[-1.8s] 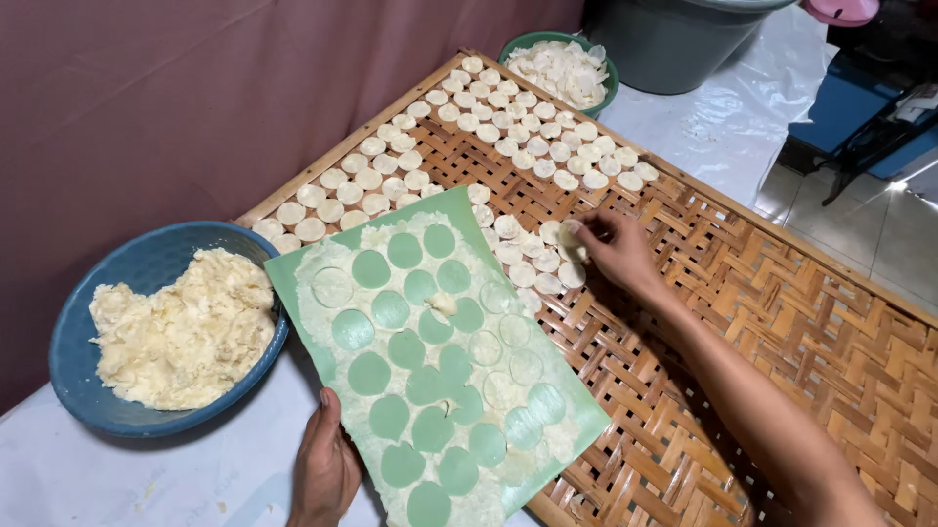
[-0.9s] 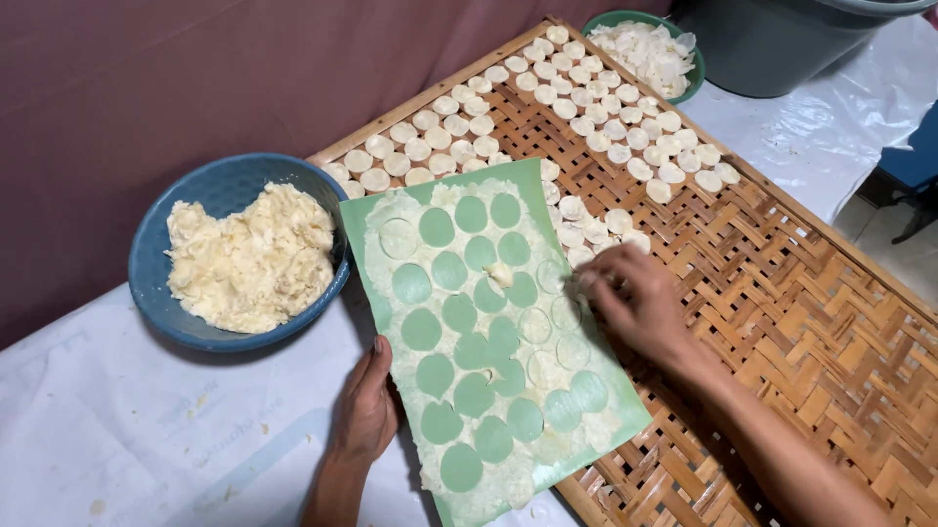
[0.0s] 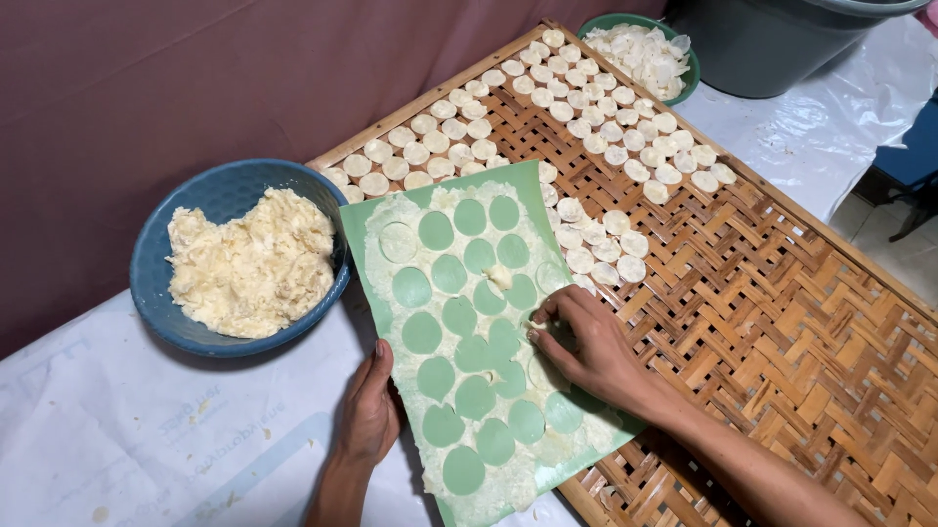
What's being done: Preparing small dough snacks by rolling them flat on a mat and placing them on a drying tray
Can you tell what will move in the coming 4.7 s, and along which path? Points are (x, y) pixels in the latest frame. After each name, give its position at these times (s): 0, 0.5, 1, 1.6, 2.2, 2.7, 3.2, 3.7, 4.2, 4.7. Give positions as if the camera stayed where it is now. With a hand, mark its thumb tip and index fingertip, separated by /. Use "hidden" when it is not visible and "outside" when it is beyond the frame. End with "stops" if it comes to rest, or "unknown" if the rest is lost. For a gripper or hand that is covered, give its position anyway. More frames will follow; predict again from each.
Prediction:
small round dough disc: (535, 328) (565, 303) (694, 191) stops
small round dough disc: (544, 372) (544, 372) (544, 372) (544, 372) (544, 372) (546, 379) (543, 378) (545, 380) (564, 358) (672, 207)
right hand: (533, 333)/(539, 321) (570, 312)/(564, 302) (695, 195)/(703, 186) (615, 259)/(614, 255) (556, 371)/(547, 358) (551, 377)/(555, 368) (548, 387)/(542, 371) (548, 393)/(543, 371) (576, 351)/(562, 344) (677, 203)/(677, 198)

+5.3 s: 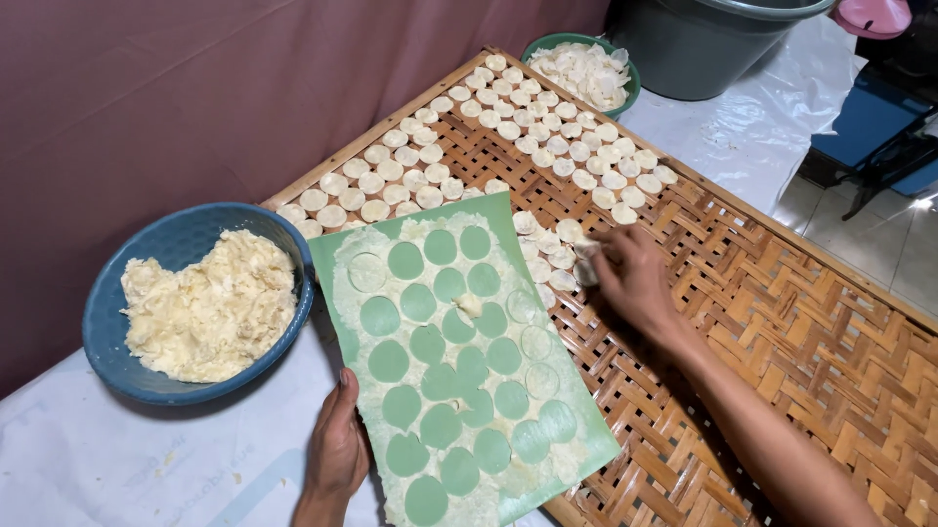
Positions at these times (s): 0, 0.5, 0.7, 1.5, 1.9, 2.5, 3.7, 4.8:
small round dough disc: (523, 306) (523, 306) (523, 306) (526, 312) (528, 312) (641, 242) (683, 181) (683, 181)
right hand: (593, 251)/(589, 243) (535, 293)/(526, 282) (539, 309)/(529, 296) (529, 319)/(533, 303) (531, 309)/(534, 306) (644, 239)/(638, 240) (548, 351)/(541, 334) (540, 353)/(542, 334)

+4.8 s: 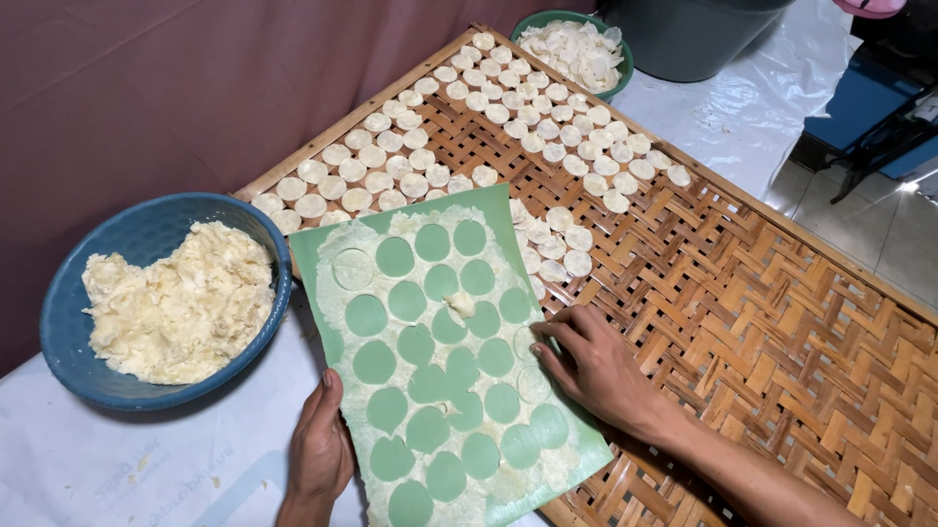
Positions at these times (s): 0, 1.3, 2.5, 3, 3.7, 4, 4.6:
small round dough disc: (529, 344) (652, 207) (662, 186) stops
right hand: (534, 348)/(536, 330) (659, 205)/(663, 191) (543, 388)/(533, 372) (542, 387)/(541, 371) (541, 395)/(524, 372) (539, 394)/(532, 374) (543, 396)/(531, 375)

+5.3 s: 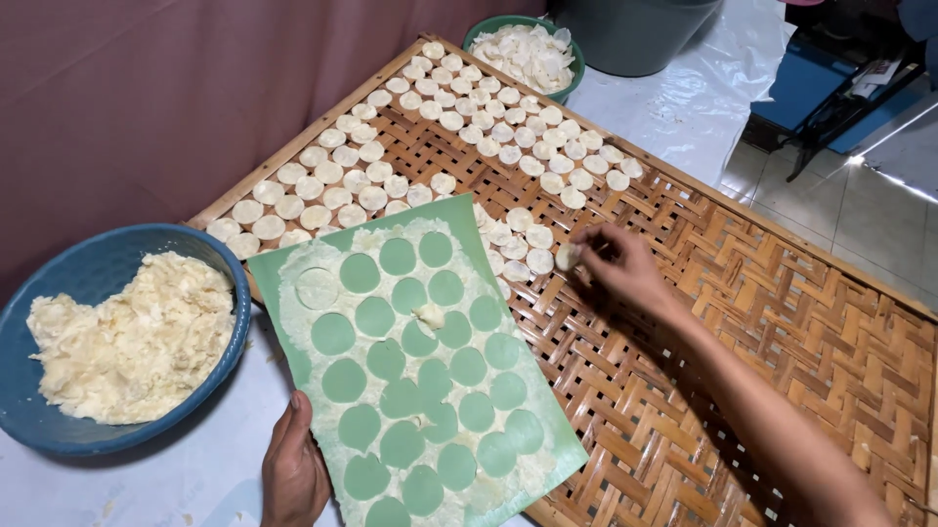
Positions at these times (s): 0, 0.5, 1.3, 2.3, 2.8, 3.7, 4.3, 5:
green plastic mat: (416, 372) (421, 373) (429, 403) outside outside outside outside outside
small round dough disc: (567, 256) (608, 194) (601, 224) stops
small translucent round cutter: hidden hidden hidden (310, 420) (388, 441) (451, 493) (409, 522) (395, 514)
left hand: (296, 398)/(333, 371) (301, 399)/(336, 373) (315, 426)/(344, 386) unknown
right hand: (577, 251)/(571, 246) (618, 193)/(618, 188) (514, 409)/(507, 400) (382, 412)/(373, 384) (394, 460)/(374, 407) (462, 482)/(458, 490) outside/(399, 514) (388, 519)/(397, 476)

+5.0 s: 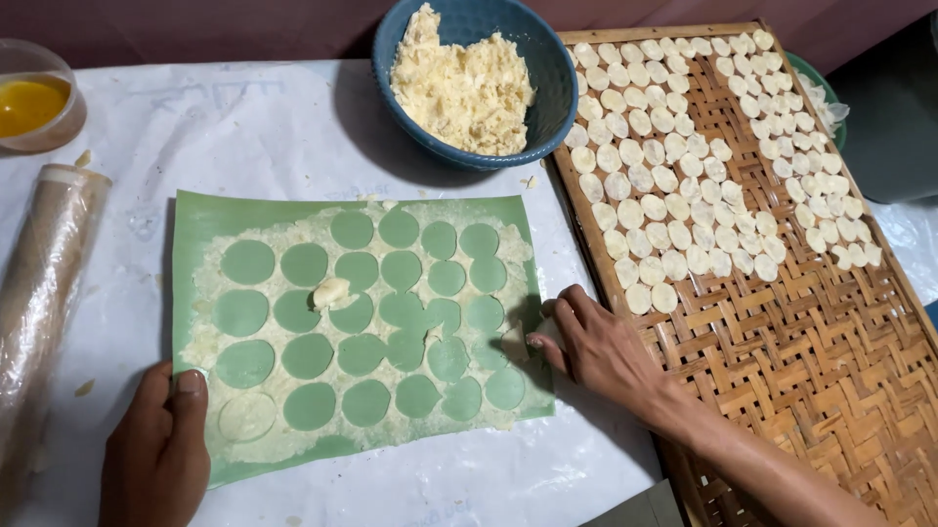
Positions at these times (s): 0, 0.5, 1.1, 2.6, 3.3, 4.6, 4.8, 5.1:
green plastic mat: (363, 329) (360, 320) (365, 323) (387, 320) (406, 311) (394, 340) (408, 329) (409, 346)
small translucent round cutter: (547, 335) (516, 370) (552, 380) (558, 305) (563, 283) (477, 241) (504, 230) (450, 220)
leftover dough scraps: (331, 293) (331, 293) (331, 293) (331, 293) (331, 293) (395, 350) (398, 346) (392, 366)
left hand: (188, 386)/(191, 378) (184, 383)/(196, 373) (187, 385)/(207, 380) (253, 405)/(255, 385) (244, 388)/(270, 389) (209, 327)/(223, 315) (209, 321)/(229, 319) (223, 317)/(241, 334)
right hand: (536, 336)/(551, 315) (509, 398)/(520, 375) (546, 405)/(565, 368) (549, 310)/(573, 291) (546, 291)/(576, 259) (471, 246)/(486, 236) (487, 238)/(501, 223) (439, 229)/(461, 219)

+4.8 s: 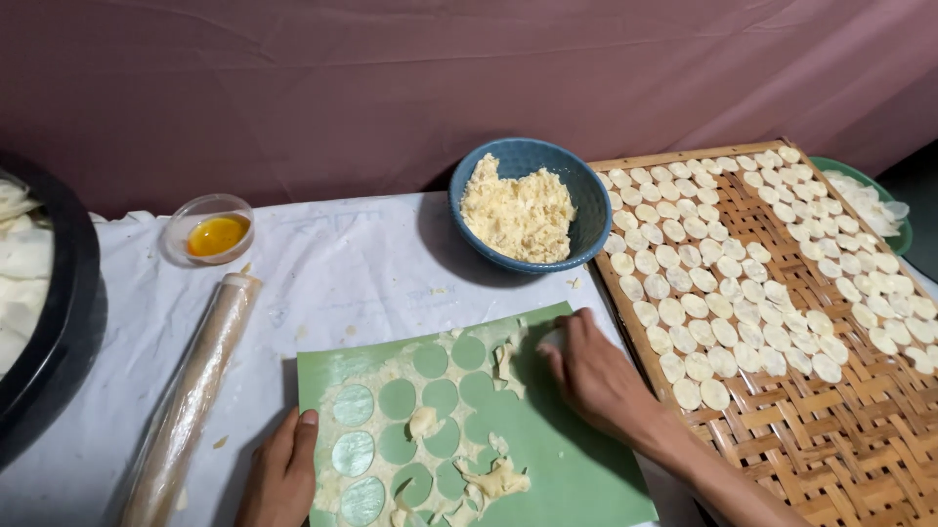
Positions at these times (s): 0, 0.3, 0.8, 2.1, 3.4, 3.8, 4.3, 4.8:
green plastic mat: (469, 436) (470, 453) (471, 455) (505, 437) (496, 449) (505, 437) (510, 415) (510, 422)
small translucent round cutter: (554, 344) (507, 335) (510, 360) (389, 501) outside (385, 465) outside (488, 389)
leftover dough scraps: (462, 446) (459, 464) (460, 471) (412, 433) (439, 487) outside (457, 468) (480, 472)
left hand: (308, 421)/(320, 420) (319, 417)/(329, 433) (324, 407)/(329, 433) (333, 360)/(339, 379) (343, 366)/(329, 392) (346, 366)/(332, 389) (347, 363)/(337, 383) (353, 363)/(333, 391)
right hand: (539, 351)/(551, 338) (497, 343)/(516, 334) (490, 372)/(507, 344) (396, 514)/(373, 475) outside (411, 493)/(389, 458) outside/(442, 526) (492, 414)/(489, 362)

